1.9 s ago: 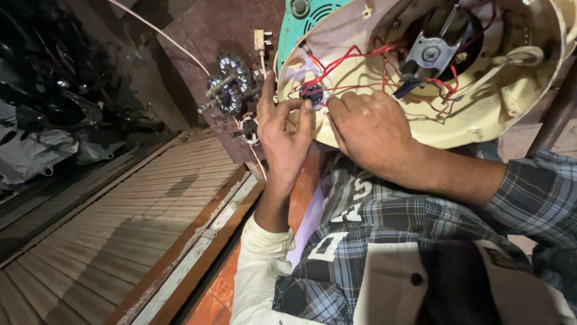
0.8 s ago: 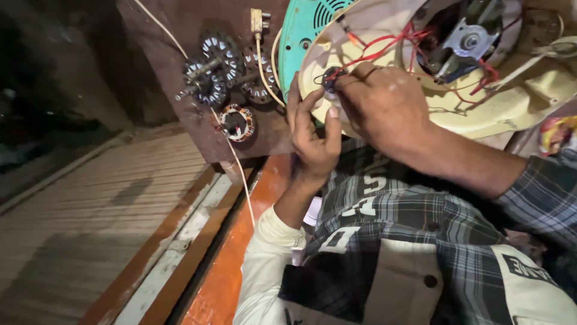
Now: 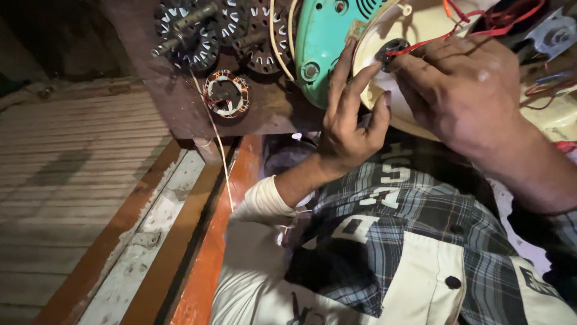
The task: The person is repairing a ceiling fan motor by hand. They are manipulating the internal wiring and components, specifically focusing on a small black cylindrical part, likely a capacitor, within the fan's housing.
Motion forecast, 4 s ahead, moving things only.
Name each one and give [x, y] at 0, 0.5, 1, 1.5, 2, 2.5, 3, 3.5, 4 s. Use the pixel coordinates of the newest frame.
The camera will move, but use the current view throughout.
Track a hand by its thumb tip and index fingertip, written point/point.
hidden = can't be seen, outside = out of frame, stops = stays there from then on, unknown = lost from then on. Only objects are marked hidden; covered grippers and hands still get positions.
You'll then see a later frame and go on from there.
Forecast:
cream plastic motor housing: [487, 54] [490, 53] [504, 52] [525, 46] [538, 33] [535, 34] [532, 35] [532, 59] [530, 93]
black round switch with red wires: [392, 54] [392, 47] [401, 49] [416, 42] [425, 35] [424, 38] [424, 38] [421, 55] [419, 80]
left hand: [385, 97]/[373, 62] [376, 89]/[372, 55] [387, 89]/[379, 56] [400, 82]/[391, 49] [408, 78]/[399, 43] [409, 78]/[401, 44] [404, 80]/[396, 45] [400, 92]/[392, 62] [399, 112]/[392, 87]
right hand: [399, 75]/[399, 60] [392, 72]/[409, 59] [419, 71]/[421, 57] [431, 61]/[438, 54] [443, 55]/[449, 47] [431, 57]/[451, 24] [435, 50]/[454, 34] [416, 88]/[429, 67] [412, 104]/[418, 90]

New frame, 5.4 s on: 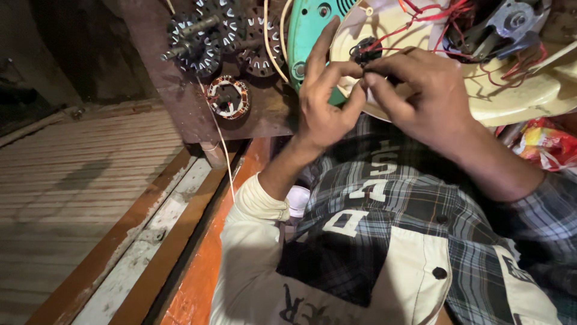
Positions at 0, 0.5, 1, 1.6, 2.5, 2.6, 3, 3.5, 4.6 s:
cream plastic motor housing: [464, 47] [467, 44] [460, 46] [455, 47] [456, 49] [458, 50] [462, 53] [474, 51] [480, 53]
black round switch with red wires: [366, 51] [364, 55] [358, 55] [358, 54] [357, 58] [358, 58] [363, 59] [368, 62] [375, 62]
left hand: [360, 80]/[359, 70] [359, 79]/[346, 55] [359, 81]/[351, 79] [353, 87]/[348, 80] [349, 77]/[342, 65] [350, 76]/[343, 63] [356, 76]/[349, 69] [360, 86]/[353, 76] [372, 85]/[367, 75]
right hand: [373, 74]/[375, 71] [366, 78]/[379, 54] [369, 80]/[373, 63] [354, 79]/[359, 64] [384, 75]/[380, 63] [379, 75]/[378, 65] [380, 77]/[382, 66] [388, 79]/[387, 63] [393, 80]/[392, 65]

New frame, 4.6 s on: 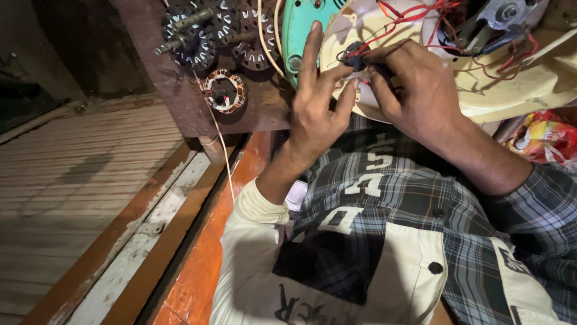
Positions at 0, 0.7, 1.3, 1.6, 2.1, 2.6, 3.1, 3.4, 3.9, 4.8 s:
cream plastic motor housing: [455, 47] [459, 45] [455, 47] [456, 48] [456, 48] [453, 50] [453, 57] [452, 59] [453, 63] [451, 68]
black round switch with red wires: [356, 56] [360, 69] [355, 75] [357, 78] [356, 76] [355, 75] [358, 83] [356, 86] [357, 87] [355, 93]
left hand: [353, 79]/[349, 70] [355, 94]/[354, 87] [339, 96]/[338, 86] [343, 100]/[340, 89] [355, 101]/[352, 93] [354, 101]/[348, 83] [354, 112]/[350, 104] [356, 117]/[359, 106] [345, 105]/[345, 97] [364, 142]/[360, 117]
right hand: [374, 74]/[372, 60] [372, 81]/[375, 73] [365, 103]/[375, 73] [361, 104]/[370, 74] [367, 91]/[374, 82] [372, 111]/[368, 83] [377, 100]/[383, 90] [373, 106]/[371, 89] [372, 117]/[372, 102] [365, 113]/[379, 92]

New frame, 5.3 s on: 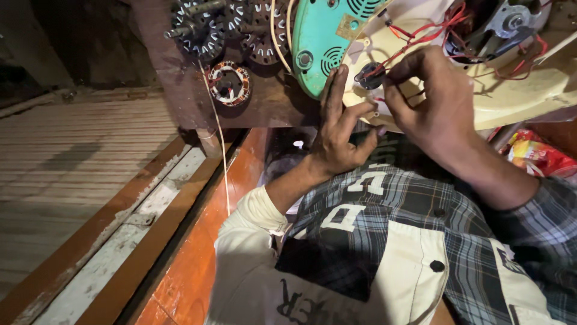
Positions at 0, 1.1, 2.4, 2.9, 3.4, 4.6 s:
cream plastic motor housing: [464, 52] [469, 57] [473, 63] [490, 75] [492, 85] [484, 92]
black round switch with red wires: [371, 76] [372, 82] [375, 86] [383, 95] [385, 104] [382, 103]
left hand: [377, 129]/[368, 104] [365, 104]/[365, 97] [366, 105]/[359, 96] [364, 103]/[354, 84] [366, 113]/[365, 98] [364, 105]/[364, 94]
right hand: [387, 83]/[408, 76] [387, 89]/[394, 87] [468, 72]/[479, 76] [429, 120]/[435, 110] [400, 101]/[396, 86] [395, 125]/[400, 112]

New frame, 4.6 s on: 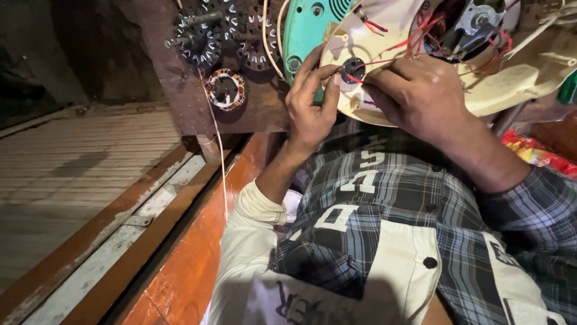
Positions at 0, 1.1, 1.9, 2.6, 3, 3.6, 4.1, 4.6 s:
cream plastic motor housing: [446, 51] [461, 52] [461, 52] [434, 53] [439, 53] [441, 56] stops
right hand: [365, 91]/[369, 76] [375, 61]/[386, 67] [361, 80]/[358, 56] [351, 75]/[350, 59] [357, 81]/[352, 63] [346, 82]/[348, 73] [357, 81]/[351, 67] [355, 86]/[351, 71]

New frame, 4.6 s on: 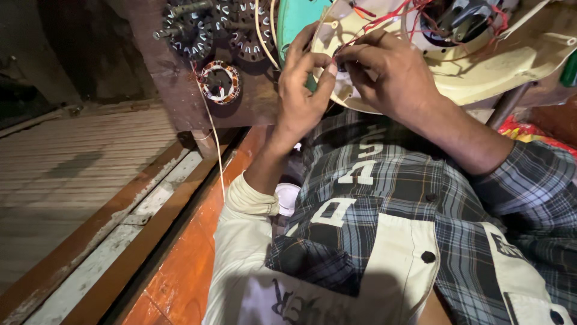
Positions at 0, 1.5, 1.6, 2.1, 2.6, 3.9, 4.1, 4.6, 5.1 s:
cream plastic motor housing: [440, 38] [451, 36] [451, 37] [448, 42] [465, 45] [495, 125] [498, 136] [542, 164] [466, 153]
black round switch with red wires: [343, 58] [350, 52] [351, 51] [350, 60] [357, 61] [384, 138] [396, 152] [433, 185] [368, 166]
left hand: [330, 68]/[329, 62] [334, 63]/[336, 52] [338, 67]/[339, 54] [342, 65]/[335, 58] [343, 57]/[339, 53] [364, 162]/[360, 144] [381, 200]/[354, 177] [379, 261]/[356, 253] [343, 224]/[326, 204]
right hand: [351, 71]/[347, 55] [350, 65]/[356, 51] [350, 65]/[363, 51] [358, 65]/[363, 51] [368, 70]/[373, 58] [373, 142]/[374, 132] [390, 158]/[394, 150] [432, 188]/[418, 176] [367, 170]/[358, 159]

